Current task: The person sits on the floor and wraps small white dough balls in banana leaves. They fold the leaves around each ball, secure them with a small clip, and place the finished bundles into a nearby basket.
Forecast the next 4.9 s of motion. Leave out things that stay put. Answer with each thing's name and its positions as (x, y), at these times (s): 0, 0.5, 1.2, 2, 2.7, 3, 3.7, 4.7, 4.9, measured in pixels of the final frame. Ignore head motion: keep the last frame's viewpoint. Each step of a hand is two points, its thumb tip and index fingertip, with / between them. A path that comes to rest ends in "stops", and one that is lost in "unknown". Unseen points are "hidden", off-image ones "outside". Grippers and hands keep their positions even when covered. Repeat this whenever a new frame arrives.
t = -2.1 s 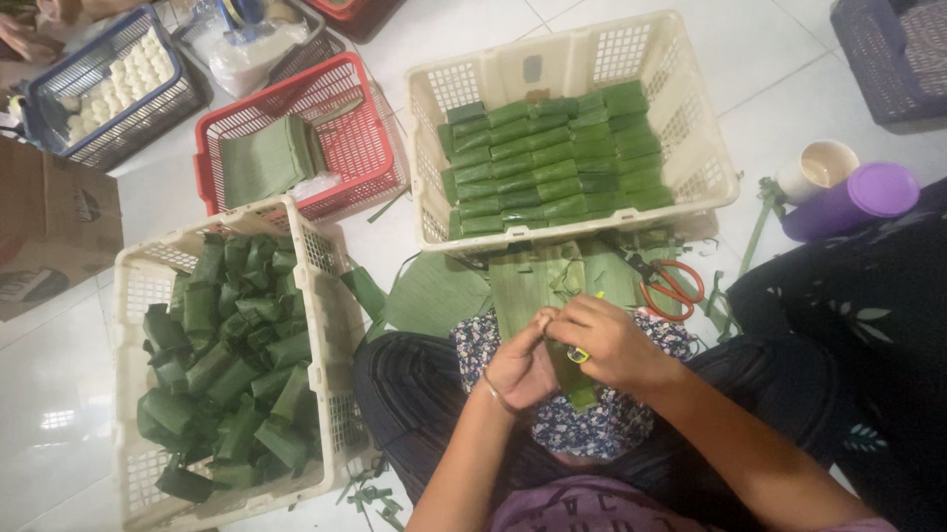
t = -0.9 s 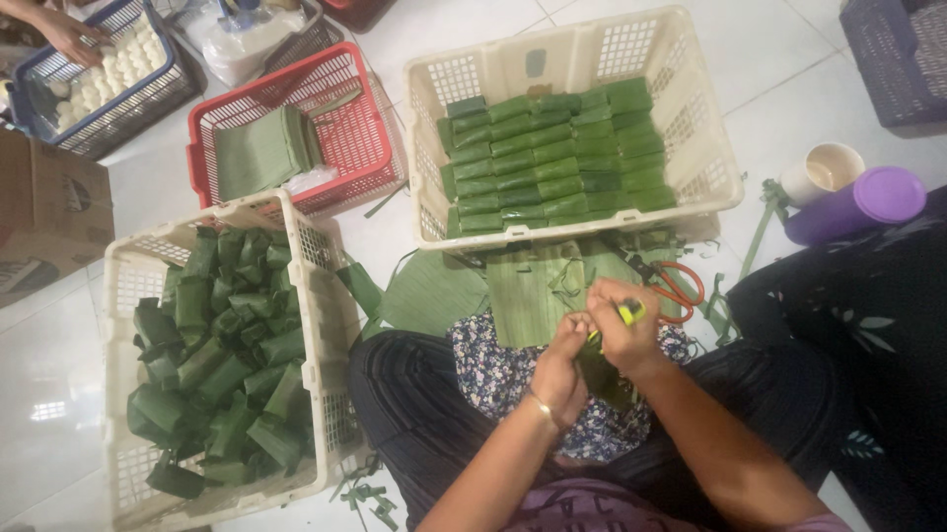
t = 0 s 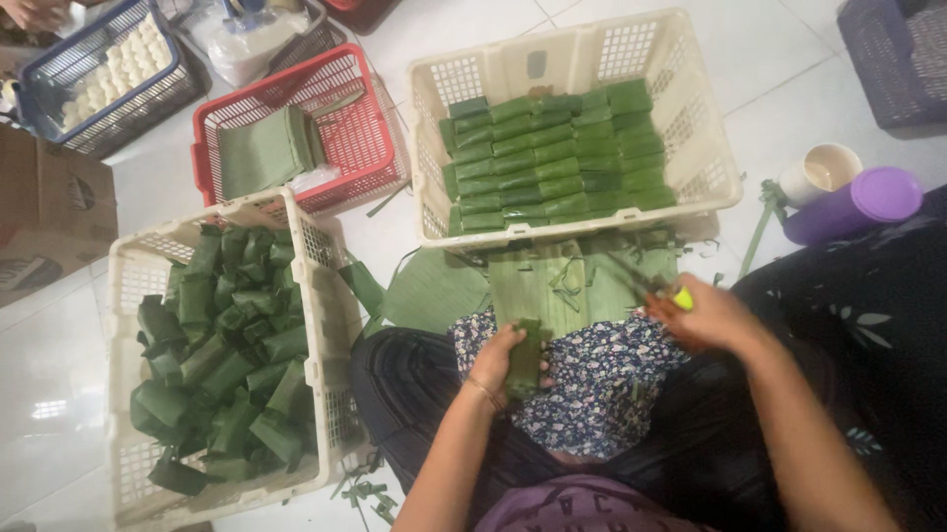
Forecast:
yellow-green stapler: (682, 299) (611, 351) (650, 317) (684, 287) (612, 309) (612, 318) (567, 344) (550, 294) (596, 189)
orange-handled scissors: (651, 294) (589, 345) (608, 338) (665, 280) stops
banana leaf bundle: (522, 359) (533, 366) (545, 327) (255, 331) hidden hidden hidden hidden hidden
banana leaf wrapper: (524, 290) (524, 290) (524, 290) (524, 290) (540, 301) (538, 323) (530, 342) (521, 288) (559, 320)
left hand: (523, 330)/(536, 327) (538, 329)/(548, 336) (563, 340)/(533, 307) (293, 323)/(254, 315) (540, 316)/(544, 290) (517, 361)/(524, 311) (529, 370)/(526, 328) (532, 350)/(523, 342) (530, 367)/(530, 357)
right hand: (650, 310)/(666, 306) (581, 386)/(594, 337) (605, 360)/(609, 336) (663, 294)/(679, 276) (585, 294)/(585, 291) (578, 319)/(585, 305) (544, 340)/(559, 331) (523, 299)/(531, 272) (580, 203)/(583, 180)

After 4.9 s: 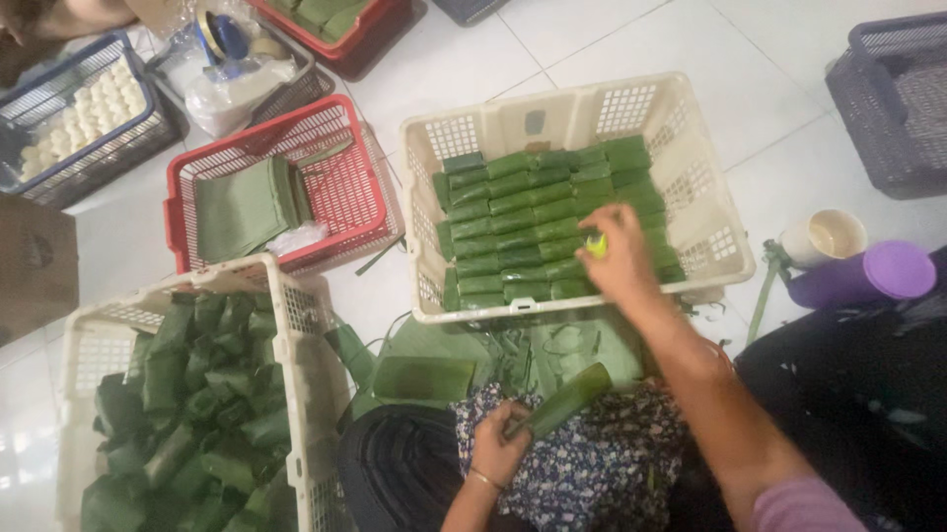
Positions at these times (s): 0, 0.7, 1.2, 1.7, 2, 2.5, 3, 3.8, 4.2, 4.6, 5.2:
yellow-green stapler: (595, 245) (575, 286) (571, 276) (570, 262) (612, 295) (599, 401) (605, 417) (597, 426) (649, 382) (646, 378) (589, 394)
banana leaf wrapper: (567, 402) (565, 411) (547, 406) (525, 402) (524, 381) (578, 431) (582, 445) (573, 444) (617, 385) (619, 380) hidden
leaf-wrapped dough packet: hidden hidden hidden hidden (570, 293) (535, 393) (538, 408) (559, 418) (605, 371) (607, 367) hidden
large banana leaf wrapper: hidden hidden hidden hidden hidden hidden hidden hidden (552, 349) (550, 351) (543, 379)
left hand: (528, 428)/(527, 416) (527, 423)/(526, 415) (513, 402)/(509, 393) (494, 376)/(491, 362) (474, 357)/(477, 332) (533, 405)/(513, 350) (556, 410)/(525, 363) (531, 395)/(536, 377) (548, 350)/(526, 351) (530, 346)/(527, 345) (518, 371)/(522, 340)
right hand: (579, 258)/(581, 236) (586, 292)/(584, 286) (578, 301)/(573, 279) (575, 275)/(575, 259) (571, 304)/(577, 278) (561, 403)/(553, 374) (565, 414)/(566, 388) (559, 440)/(565, 409) (610, 380)/(618, 365) (614, 374)/(624, 363) (553, 393)/(561, 375)

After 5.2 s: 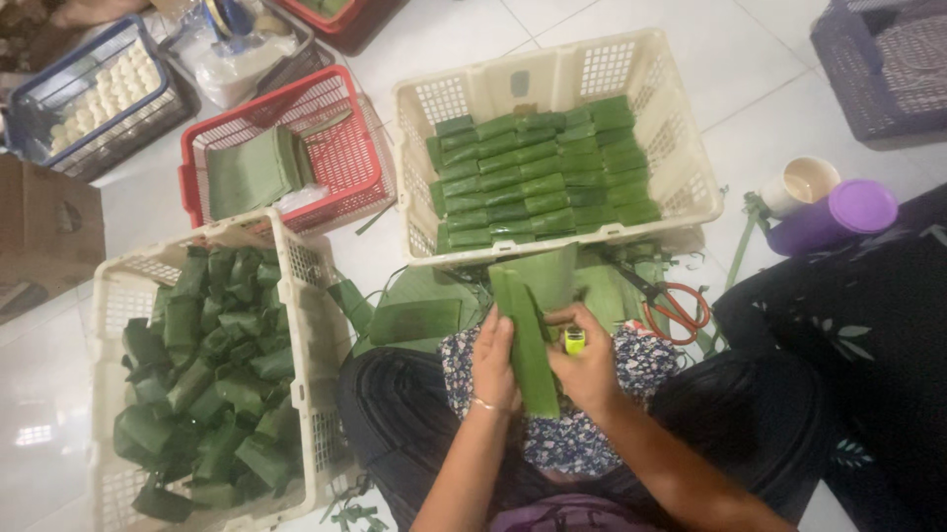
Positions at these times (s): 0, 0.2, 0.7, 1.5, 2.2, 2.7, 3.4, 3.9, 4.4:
yellow-green stapler: (574, 340) (575, 341) (570, 356) (622, 346) (610, 347) (606, 347) (603, 349) (613, 345) (611, 344)
large banana leaf wrapper: (531, 328) (529, 330) (523, 319) (564, 315) (558, 338) (551, 338) (547, 341) (559, 334) (555, 347)
left hand: (507, 320)/(513, 294) (516, 327)/(502, 295) (515, 338)/(509, 302) (591, 377)/(567, 349) unknown
right hand: (541, 341)/(548, 323) (546, 339)/(545, 329) (533, 357)/(540, 317) (578, 356)/(585, 337) (566, 354)/(575, 339) (560, 357)/(573, 341) (560, 357)/(572, 340) (569, 353)/(578, 337) (575, 350)/(582, 327)

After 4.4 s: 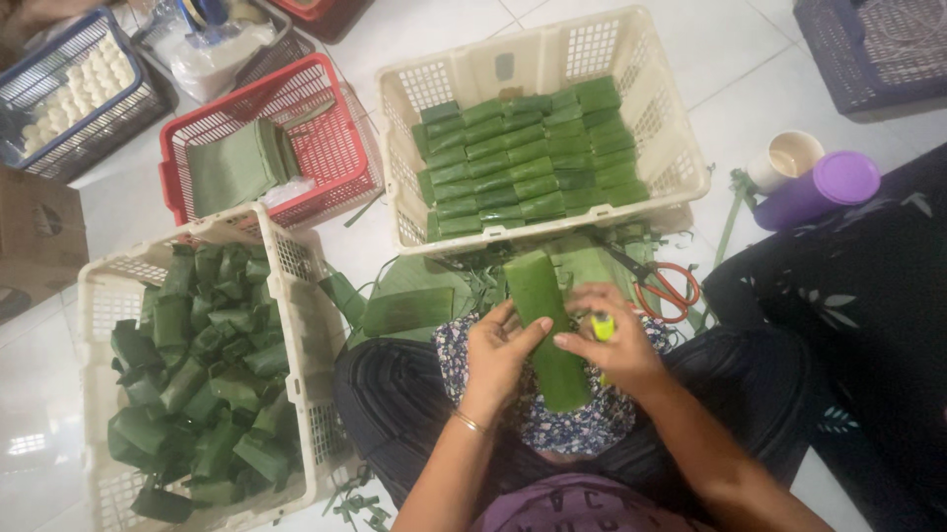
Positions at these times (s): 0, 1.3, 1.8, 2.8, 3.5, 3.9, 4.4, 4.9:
yellow-green stapler: (602, 327) (600, 278) (560, 333) (611, 281) (594, 270) (566, 289) (572, 274) (565, 349)
large banana leaf wrapper: (547, 331) (558, 364) (555, 367) (567, 353) (554, 329) (553, 347) (547, 334) (555, 358)
left hand: (547, 325)/(539, 292) (555, 353)/(532, 307) (545, 338)/(523, 283) (577, 330)/(566, 275) (542, 335)/(544, 309) (520, 303)/(546, 298) (508, 293)/(537, 292) (515, 302)/(524, 306)
right hand: (567, 333)/(573, 310) (565, 308)/(554, 302) (550, 326)/(531, 300) (586, 251)/(582, 271) (561, 291)/(560, 279) (550, 309)/(542, 296) (538, 296)/(533, 282) (535, 346)/(525, 320)

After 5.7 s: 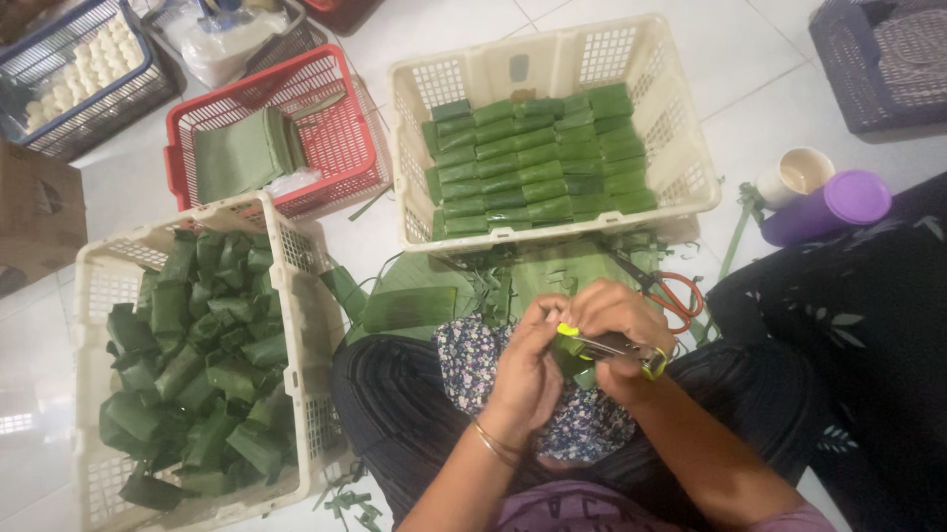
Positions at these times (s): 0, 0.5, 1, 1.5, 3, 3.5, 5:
yellow-green stapler: (610, 347) (648, 320) (655, 312) (636, 302) (493, 291) (548, 303) (580, 315)
large banana leaf wrapper: (574, 359) (573, 335) (559, 332) (260, 453) (260, 453) (260, 453) hidden
torn banana leaf piece: (410, 307) (410, 307) (410, 307) (410, 307) (449, 331) (501, 298) (488, 286)
dark banana leaf strip: (346, 291) (346, 291) (346, 291) (346, 291) (346, 291) (335, 284) (507, 273)
left hand: (554, 320)/(565, 308) (547, 336)/(558, 321) (517, 330)/(524, 312) (395, 271)/(399, 253) (426, 318)/(423, 310) (367, 272)/(370, 274) (501, 297)/(503, 290)
right hand: (621, 365)/(587, 333) (694, 297)/(645, 309) (700, 287)/(653, 292) (633, 266)/(617, 283) (469, 308)/(472, 293) (524, 315)/(533, 302) (547, 313)/(547, 301)

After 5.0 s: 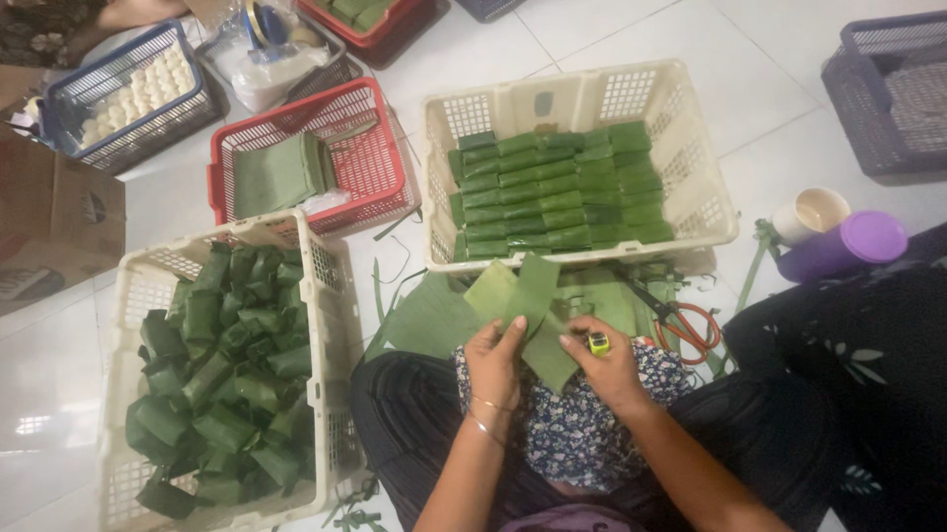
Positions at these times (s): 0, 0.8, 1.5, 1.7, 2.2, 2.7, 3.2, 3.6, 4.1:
yellow-green stapler: (598, 343) (596, 326) (577, 330) (601, 350) (587, 241) (574, 252) (583, 362) (647, 379) (593, 360)
torn banana leaf piece: (511, 310) (527, 305) (523, 328) (487, 329) (500, 324) (494, 319) (468, 319) (429, 333) hidden
dark banana leaf strip: (530, 299) (561, 343) (548, 347) (507, 341) (526, 366) (527, 360) (510, 340) (482, 335) (552, 365)
leaf-wrapped dough packet: hidden hidden hidden hidden hidden hidden (575, 392) (618, 403) (545, 356)
left hand: (521, 322)/(523, 315) (527, 346)/(489, 294) (539, 348)/(531, 332) (494, 331)/(483, 321) (511, 342)/(523, 337) (508, 338)/(517, 330) (486, 325)/(499, 312) (454, 331)/(455, 305) (528, 359)/(524, 317)
right hand: (565, 339)/(565, 328) (574, 337)/(581, 322) (571, 338)/(574, 315) (613, 358)/(609, 349) (597, 248)/(589, 244) (583, 263)/(579, 251) (586, 400)/(561, 363) (627, 405)/(615, 365) (554, 372)/(563, 341)

